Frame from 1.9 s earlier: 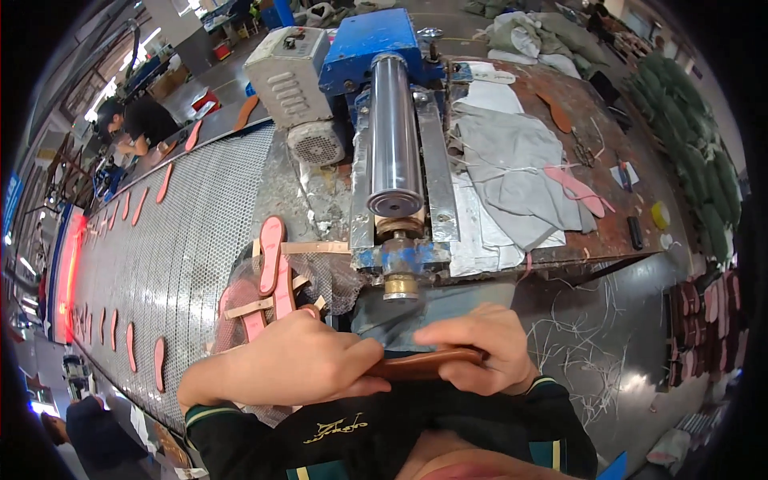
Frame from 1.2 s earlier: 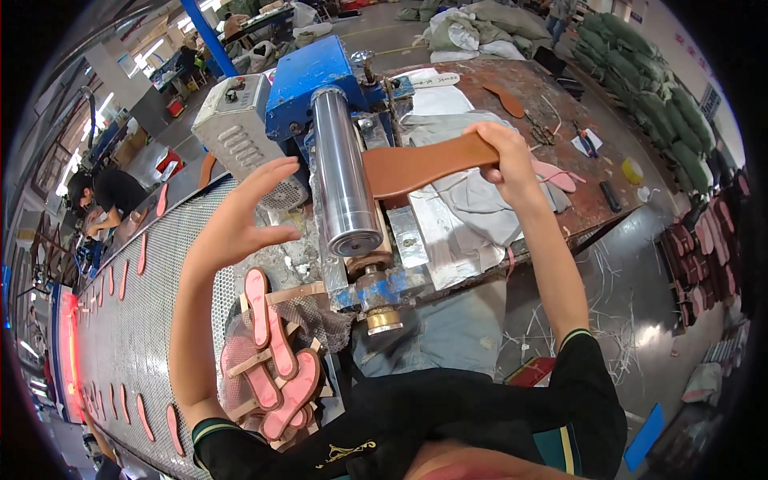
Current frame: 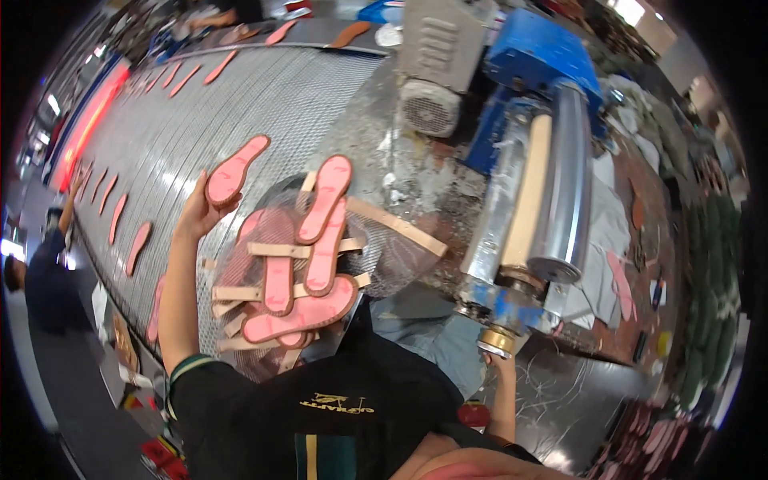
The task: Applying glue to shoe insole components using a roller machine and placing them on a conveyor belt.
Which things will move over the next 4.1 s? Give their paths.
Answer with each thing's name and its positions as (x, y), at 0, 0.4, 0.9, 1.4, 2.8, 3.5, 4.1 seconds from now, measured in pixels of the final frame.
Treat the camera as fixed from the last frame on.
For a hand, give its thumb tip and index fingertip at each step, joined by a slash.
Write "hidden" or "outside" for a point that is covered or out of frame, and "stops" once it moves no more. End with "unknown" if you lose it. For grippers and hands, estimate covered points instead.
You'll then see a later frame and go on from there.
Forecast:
pink and brown insole: (236, 169) (201, 211) (236, 169) (296, 91) (286, 91) stops
pink and brown insole: (324, 199) (324, 199) (324, 199) (324, 199) (324, 191) (318, 169) (329, 280)
left hand: (204, 172)/(231, 174) (165, 221)/(187, 225) (204, 177)/(217, 183) (301, 115)/(293, 116) (323, 212)/(315, 184) (318, 198)/(303, 164) (331, 304)/(336, 275)
right hand: (488, 337)/(485, 342) (500, 336)/(493, 348) (496, 348)/(493, 353) (485, 350)/(491, 344) (479, 332)/(485, 331) (476, 328)/(479, 333) (378, 359)/(380, 332)

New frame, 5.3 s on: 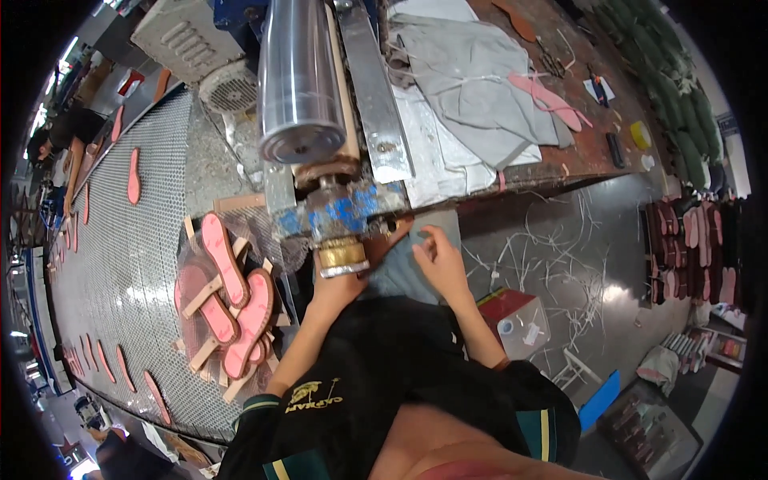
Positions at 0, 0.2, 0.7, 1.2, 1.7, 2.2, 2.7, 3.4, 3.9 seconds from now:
pink and brown insole: (374, 250) (392, 274) (510, 170) (335, 52) (172, 139) (151, 294) (146, 270) (141, 168) (101, 190)
left hand: (362, 277)/(356, 239) (368, 311)/(367, 266) (257, 308)/(250, 291) (252, 151)/(255, 61) (186, 187)/(189, 117) (140, 303)/(159, 293) (137, 289)/(149, 287) (149, 173)/(152, 176) (189, 175)/(189, 172)
right hand: (414, 250)/(422, 234) (418, 261)/(422, 243) (592, 174)/(590, 147) (473, 125)/(451, 108) (425, 252)/(425, 257) (431, 253)/(430, 256) (441, 249)/(443, 251) (432, 248)/(440, 266) (438, 244)/(438, 249)

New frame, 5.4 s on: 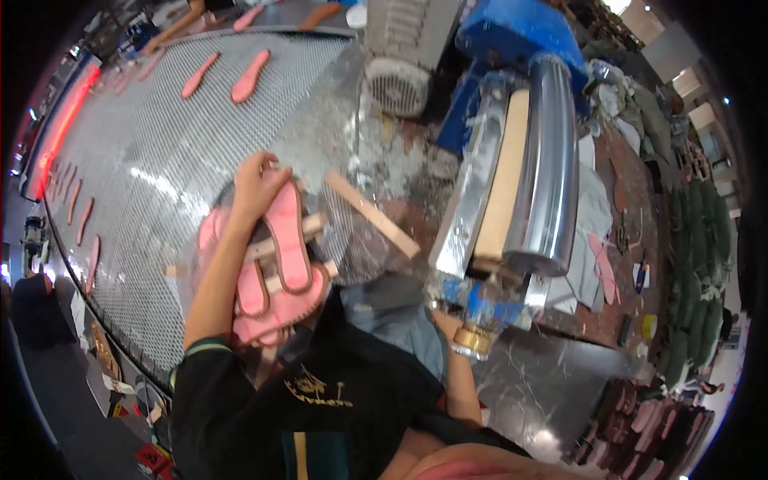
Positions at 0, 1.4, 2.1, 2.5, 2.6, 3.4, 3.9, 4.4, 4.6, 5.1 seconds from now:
pink and brown insole: (288, 234) (262, 136) (261, 144) (211, 155) (223, 153) (273, 82) stops
pink and brown insole: (251, 282) (251, 282) (251, 282) (251, 282) (251, 282) (247, 270) (245, 263) (242, 260) (215, 265) (174, 216)
left hand: (288, 172)/(275, 164) (249, 162)/(249, 154) (241, 165)/(239, 158) (189, 181)/(188, 173) (197, 174)/(196, 166) (264, 118)/(265, 117) (245, 279)/(228, 261) (253, 249)/(228, 206) (231, 265)/(215, 208) (173, 203)/(181, 176)
right hand: (438, 306)/(442, 311) (423, 304)/(430, 297) (431, 303)/(437, 297) (421, 300)/(426, 287) (428, 304)/(434, 293) (442, 349)/(448, 344) (432, 304)/(438, 301) (429, 302)/(441, 285) (429, 302)/(442, 288) (434, 302)/(443, 291)

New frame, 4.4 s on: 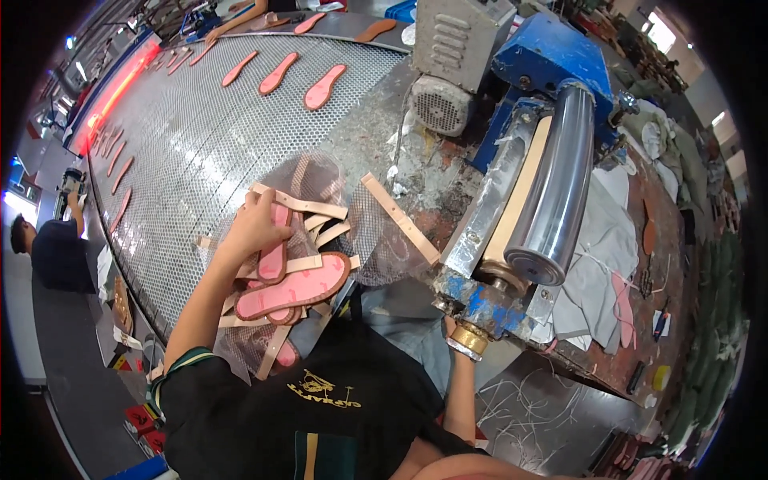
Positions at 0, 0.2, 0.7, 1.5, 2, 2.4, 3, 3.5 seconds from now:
pink and brown insole: (275, 240) (248, 239) (220, 182) (349, 149) (326, 139) (331, 129) (340, 124) (355, 138)
left hand: (287, 233)/(271, 189) (263, 243)/(258, 188) (221, 173)/(232, 152) (320, 153)/(322, 152) (308, 149)/(310, 147) (293, 145)/(305, 144) (311, 150)/(316, 143) (317, 148)/(319, 146)
right hand: (449, 320)/(463, 306) (449, 319)/(463, 308) (454, 321)/(464, 312) (453, 318)/(454, 330) (446, 323)/(452, 327) (467, 320)/(479, 309) (469, 316)/(470, 308) (470, 311)/(471, 306)

